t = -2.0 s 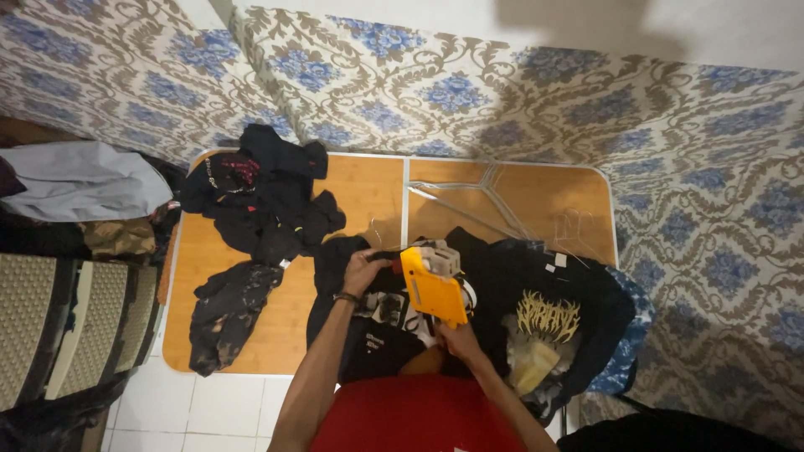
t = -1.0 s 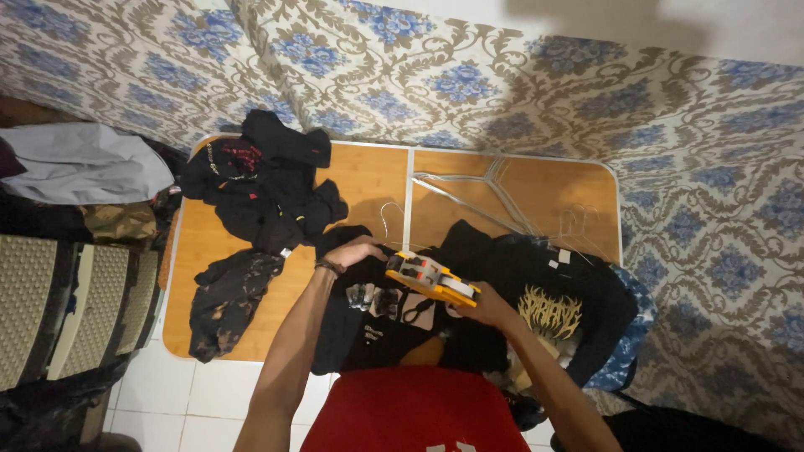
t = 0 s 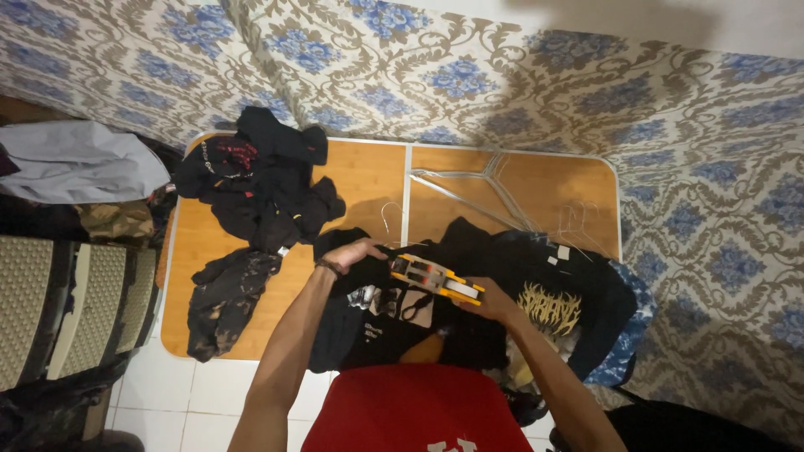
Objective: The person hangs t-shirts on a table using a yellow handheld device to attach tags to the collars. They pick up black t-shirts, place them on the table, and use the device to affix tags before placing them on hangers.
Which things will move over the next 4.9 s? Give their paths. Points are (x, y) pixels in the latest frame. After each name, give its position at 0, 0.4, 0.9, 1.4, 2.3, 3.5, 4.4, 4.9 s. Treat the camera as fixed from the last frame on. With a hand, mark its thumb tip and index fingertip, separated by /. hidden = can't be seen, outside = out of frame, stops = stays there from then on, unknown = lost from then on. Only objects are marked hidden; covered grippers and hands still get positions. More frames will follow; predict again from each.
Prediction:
yellow label gun: (435, 279) (448, 286) (450, 279) (453, 279) (430, 179) (380, 188) stops
left hand: (383, 251)/(383, 246) (379, 253)/(373, 239) (393, 261)/(394, 253) (396, 266)/(392, 255) (390, 256)/(374, 252) (388, 281)/(390, 268) (389, 285)/(399, 264) (386, 281)/(386, 272)
right hand: (456, 304)/(455, 292) (473, 312)/(469, 299) (465, 313)/(463, 299) (465, 313)/(464, 304) (442, 210)/(447, 207) (397, 219)/(415, 203) (400, 220)/(417, 199) (400, 225)/(404, 212)

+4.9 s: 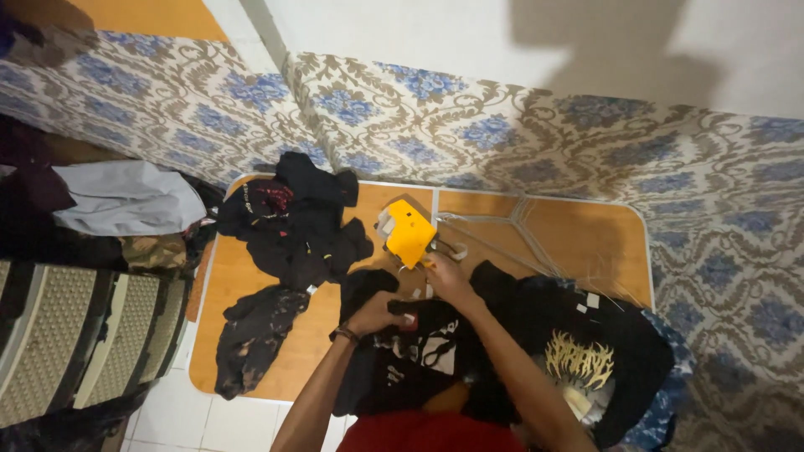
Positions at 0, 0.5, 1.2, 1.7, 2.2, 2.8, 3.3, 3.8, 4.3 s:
yellow label gun: (407, 232) (404, 250) stops
black t-shirt with white print: (412, 354) (406, 360) (405, 368) (403, 374) (403, 375) (428, 394) (448, 387) (442, 384) (443, 368)
white wire hanger: hidden (410, 291) (427, 292) (427, 293) (425, 291) (464, 309) (483, 293) (500, 275) (465, 254)
left hand: (408, 322)/(408, 314) (413, 321)/(413, 315) (399, 307)/(397, 298) (400, 303)/(398, 293) (417, 322)/(413, 297) (458, 331)/(453, 321) (417, 324)/(419, 308) (412, 307)/(412, 291) (384, 294)/(382, 278)
right hand: (423, 267)/(427, 254) (424, 311)/(423, 301) (438, 306)/(442, 300) (429, 324)/(436, 309) (428, 320)/(446, 315) (467, 340)/(463, 316) (492, 328)/(493, 312) (510, 322)/(508, 302) (526, 311)/(522, 292)

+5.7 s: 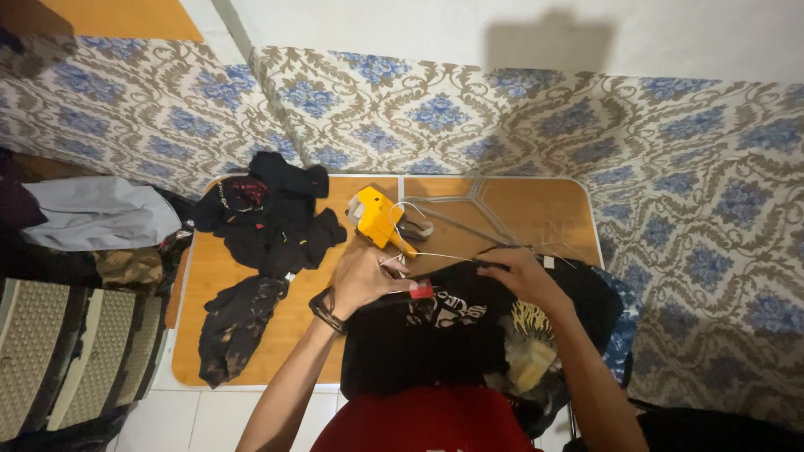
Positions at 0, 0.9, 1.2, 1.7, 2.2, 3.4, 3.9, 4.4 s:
black t-shirt with white print: (430, 323) (431, 325) (432, 327) (431, 323) (433, 325) (508, 330) (611, 360) (537, 328)
white wire hanger: (412, 254) (415, 256) (410, 257) (408, 249) (411, 241) (552, 256) hidden hidden
left hand: (413, 288)/(404, 272) (415, 277)/(406, 275) (414, 288)/(396, 279) (405, 261)/(407, 248) (413, 270)/(410, 254) (402, 359)/(419, 351) (543, 412)/(548, 418) (490, 338)/(495, 349)
right hand: (484, 269)/(476, 258) (482, 275)/(473, 263) (483, 277)/(473, 264) (484, 272)/(477, 259) (489, 265)/(479, 253) (695, 297)/(695, 282) (803, 305)/outside (653, 310)/(662, 303)

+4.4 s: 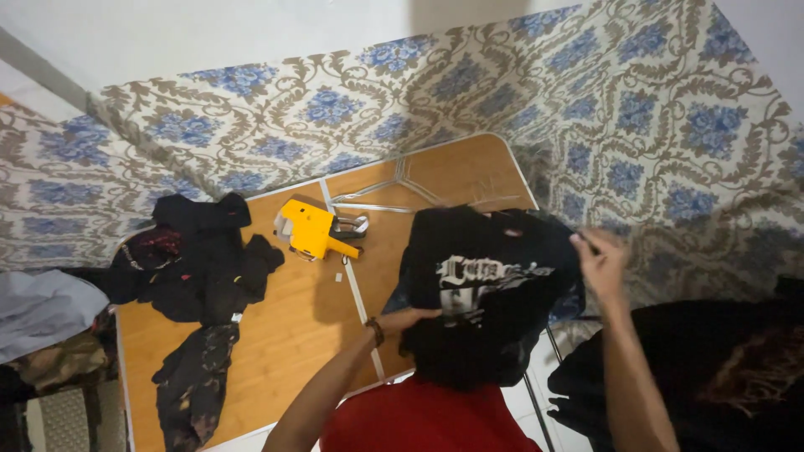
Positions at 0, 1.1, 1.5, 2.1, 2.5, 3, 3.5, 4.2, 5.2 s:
black t-shirt with white print: (480, 289) (486, 279) (488, 278) (458, 293) stops
white wire hanger: hidden (487, 206) (478, 215) (467, 221) stops
bleach-mottled t-shirt with red print: (196, 380) (196, 380) (196, 380) (196, 380) (196, 380) (196, 380) (186, 396) (277, 313) (341, 320)
black t-shirt with yellow print: (216, 282) (216, 282) (216, 282) (216, 282) (205, 290) (195, 296) (153, 311) stops
left hand: (442, 312)/(452, 320) (443, 248)/(440, 250) (446, 264)/(437, 241) (314, 341)/(300, 319) (260, 299)/(225, 284) (270, 297)/(251, 284) (218, 375)/(197, 355) (263, 307)/(254, 301) (280, 305)/(274, 289)
right hand: (575, 237)/(580, 228) (539, 218)/(541, 212) (522, 229)/(528, 212) (417, 293)/(414, 273) (396, 330)/(390, 306) (394, 328)/(388, 306) (388, 331)/(382, 308) (312, 336)/(311, 300) (375, 274)/(377, 271)

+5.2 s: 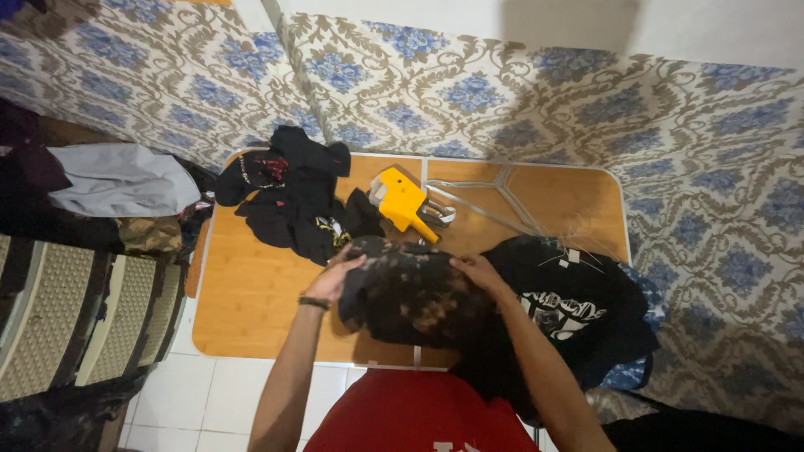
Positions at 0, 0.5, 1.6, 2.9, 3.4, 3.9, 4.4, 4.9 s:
bleach-mottled t-shirt with red print: (412, 294) (422, 291) (448, 273) (434, 258) (442, 278) (432, 287) (429, 282) (423, 286)
left hand: (363, 258)/(359, 241) (404, 262)/(408, 243) (392, 233)/(390, 227) (349, 236)/(352, 225) (324, 265)/(328, 261) (361, 232)/(364, 230) (351, 228)/(343, 209) (374, 325)/(356, 313)
right hand: (451, 264)/(452, 262) (410, 288)/(411, 269) (487, 237)/(493, 219) (522, 202)/(518, 200) (564, 255)/(559, 238) (504, 229)/(505, 225) (511, 235)/(518, 226) (464, 338)/(484, 317)

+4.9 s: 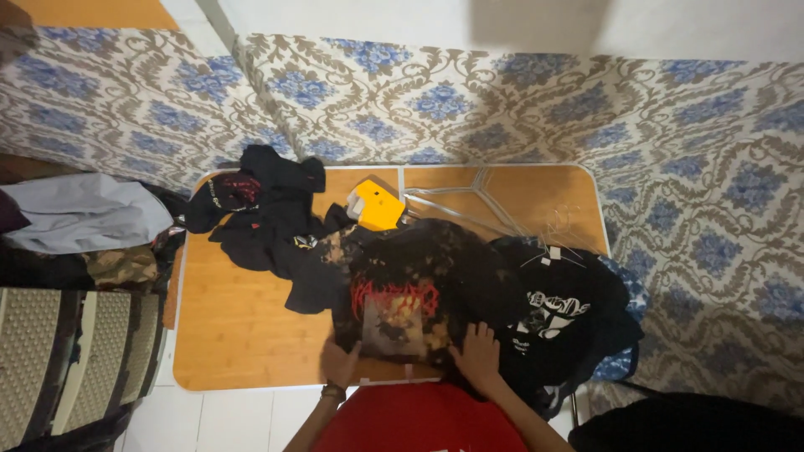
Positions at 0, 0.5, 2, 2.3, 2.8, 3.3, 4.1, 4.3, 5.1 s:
bleach-mottled t-shirt with red print: (408, 299) (405, 296) (409, 289) (410, 311) (415, 314) (412, 307) (412, 324) (408, 334) (409, 319)
left hand: (361, 341)/(342, 330) (332, 311)/(336, 304) (329, 311)/(342, 301) (345, 359)/(344, 354) (360, 287)/(356, 263) (370, 266)/(381, 245) (362, 280)/(355, 281) (358, 292)/(352, 295) (346, 264)/(345, 255)
right hand: (452, 347)/(472, 325) (474, 311)/(481, 310) (494, 299)/(500, 288) (472, 345)/(482, 340) (471, 285)/(482, 278) (442, 264)/(442, 241) (463, 280)/(459, 275) (462, 318)/(452, 294) (473, 263)/(472, 265)

